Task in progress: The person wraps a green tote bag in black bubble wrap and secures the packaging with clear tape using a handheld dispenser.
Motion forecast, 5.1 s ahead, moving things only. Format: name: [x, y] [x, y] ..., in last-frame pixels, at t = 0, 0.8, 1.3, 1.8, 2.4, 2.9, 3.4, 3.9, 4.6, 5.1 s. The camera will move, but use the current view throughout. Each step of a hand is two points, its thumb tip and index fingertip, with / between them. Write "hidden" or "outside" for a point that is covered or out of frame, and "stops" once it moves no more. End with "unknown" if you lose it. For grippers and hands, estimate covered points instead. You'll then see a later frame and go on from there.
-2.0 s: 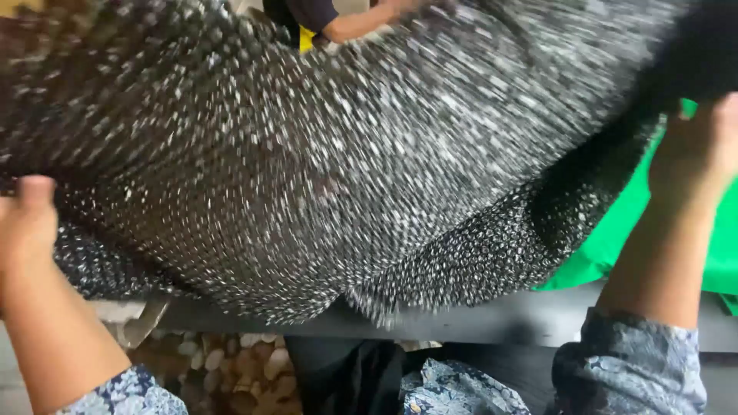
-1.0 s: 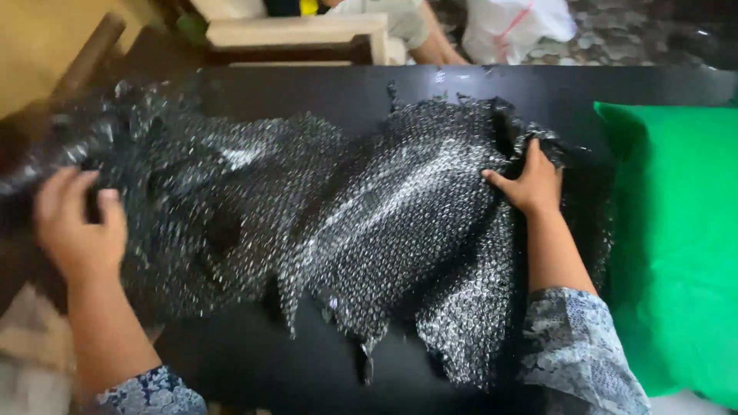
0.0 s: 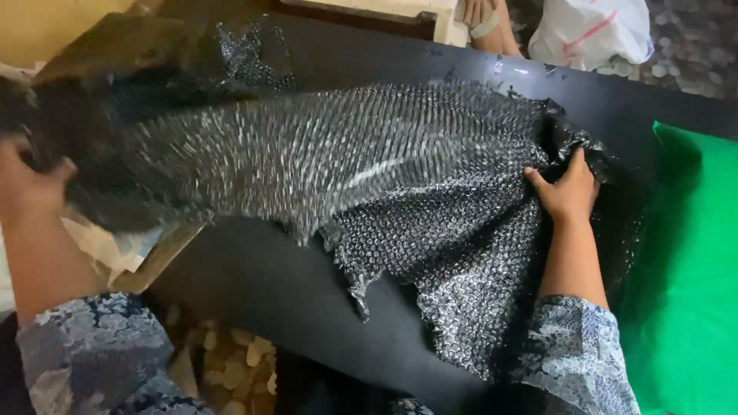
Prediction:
black bubble wrap sheet: [329, 173] [344, 174] [348, 176] [351, 170] [330, 173] [344, 172] [354, 206] [383, 216] stops
green tote bag: [692, 271] [692, 271] [692, 271] [692, 271] [692, 271] [692, 271] [692, 271] outside outside outside
left hand: [83, 176]/[37, 161] [167, 146]/[136, 122] unknown
right hand: [527, 169]/[581, 148] [555, 176]/[605, 158] [559, 180]/[607, 164] [552, 176]/[595, 159] [551, 161]/[604, 155] [499, 369]/[505, 327] outside/[702, 373] outside outside unknown

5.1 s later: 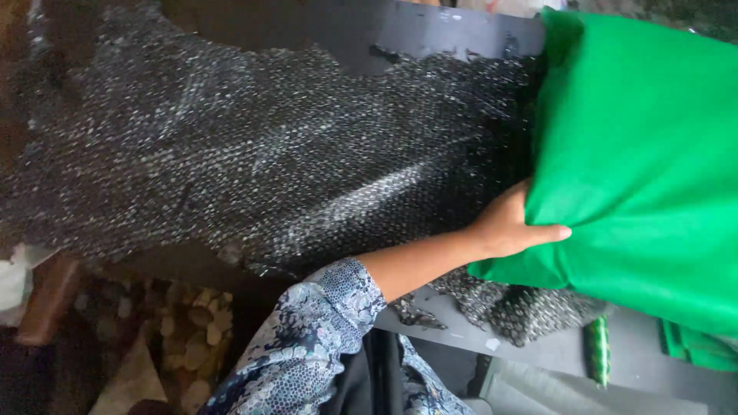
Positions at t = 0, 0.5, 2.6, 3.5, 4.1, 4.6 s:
black bubble wrap sheet: [283, 161] [283, 161] [283, 161] [225, 164] [199, 158] [199, 158]
green tote bag: [652, 167] [429, 121] [480, 160] [480, 160] [480, 160] [485, 155]
left hand: [563, 229]/[558, 188] [196, 138]/[179, 111] [266, 159]/[262, 147] [107, 62]/[85, 50] [114, 186]/[89, 183] [311, 227]/[304, 172]

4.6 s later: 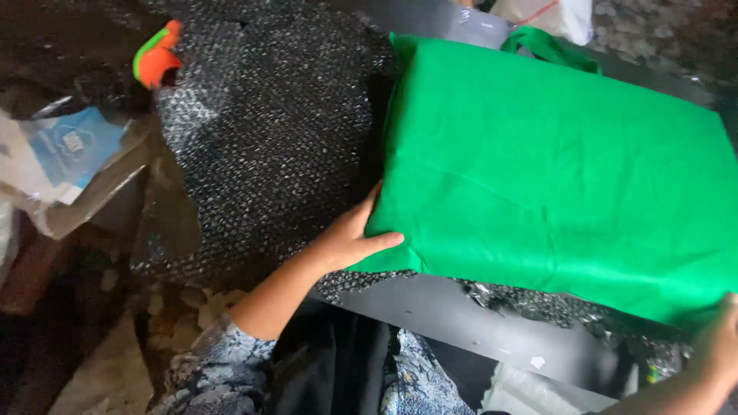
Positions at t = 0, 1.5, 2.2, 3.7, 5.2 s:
black bubble wrap sheet: [277, 144] [277, 144] [267, 108] [308, 173] [345, 151]
green tote bag: [553, 179] [457, 159] [461, 152] [500, 172] [500, 172]
left hand: [400, 236]/[388, 175] [226, 191]/[216, 166] [302, 183]/[303, 183] [308, 74]/[276, 76] [354, 12]/[340, 23]
right hand: [730, 294]/[711, 322] [622, 296]/[617, 296] [616, 288]/[609, 292] [366, 216]/[371, 192] [376, 195]/[373, 175]

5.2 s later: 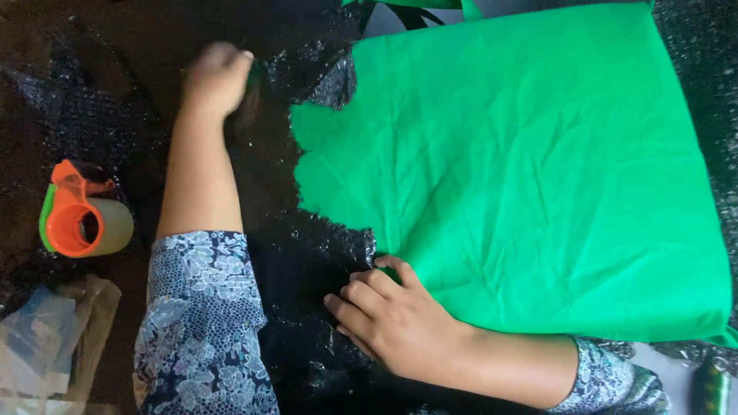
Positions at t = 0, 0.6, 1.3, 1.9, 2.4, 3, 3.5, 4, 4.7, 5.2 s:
black bubble wrap sheet: [294, 254] [305, 246] [316, 248] outside outside [589, 261] [482, 233] [495, 282] [457, 250] [445, 209]
left hand: [246, 53]/[239, 71] [253, 44]/[251, 73] [239, 25]/[231, 16] [329, 245]/[287, 189] [323, 230]/[293, 180] [334, 236]/[317, 188] [311, 230]/[306, 184] [338, 249]/[344, 202] [332, 251]/[341, 209] [339, 254]/[344, 213]
right hand: [338, 325]/[326, 299] [358, 300]/[334, 285] [364, 298]/[341, 283] [513, 323]/[519, 289] unknown

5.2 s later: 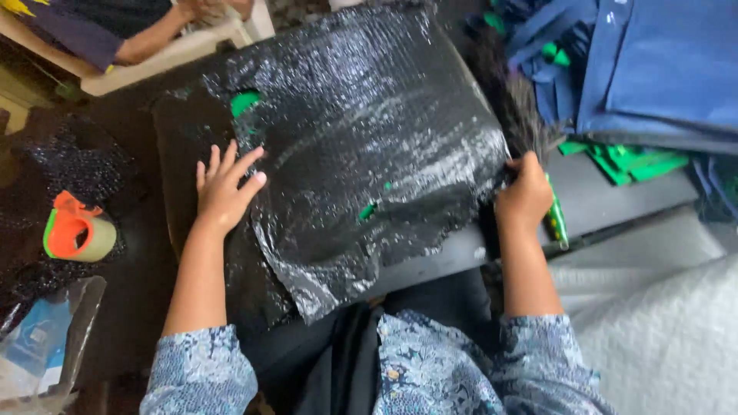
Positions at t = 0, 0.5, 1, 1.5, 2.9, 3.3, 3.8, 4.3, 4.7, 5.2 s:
black bubble wrap sheet: [352, 156] [337, 156] [329, 178] [320, 202] [346, 154] stops
orange and green tape dispenser: [77, 231] [77, 231] [77, 231] [77, 231] [77, 231] [77, 231] [77, 231] [77, 231] [77, 227] [94, 226]
left hand: [264, 175]/[263, 149] [252, 167]/[267, 151] [248, 198]/[223, 156] [272, 218]/[260, 169] [245, 196]/[239, 160] [244, 201]/[240, 170] [243, 200]/[237, 168] [93, 193]/[55, 172] [115, 238]/[41, 246] [116, 222]/[103, 231]
right hand: [514, 174]/[513, 167] [451, 189]/[455, 127] unknown

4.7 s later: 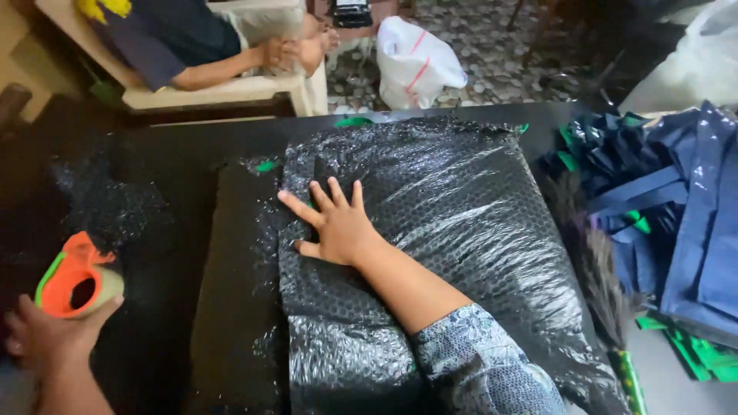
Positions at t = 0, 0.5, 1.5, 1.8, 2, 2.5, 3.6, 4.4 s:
orange and green tape dispenser: [78, 280] [94, 276] [283, 184] [332, 203] [343, 209] [339, 205] [351, 207] [346, 222]
left hand: [118, 302]/[27, 298] [121, 275]/[102, 283] [283, 207]/[278, 186] [347, 242]/[307, 190] [354, 251]/[312, 196] [353, 248]/[312, 195] [356, 251]/[339, 235] [340, 264]/[322, 250]
right hand: [293, 243]/[285, 193] [292, 241]/[286, 193] [317, 222]/[311, 167] [358, 160]/[353, 129] [356, 179]/[363, 134] [351, 174]/[360, 173] [376, 178]/[391, 172] [420, 192]/[445, 202]

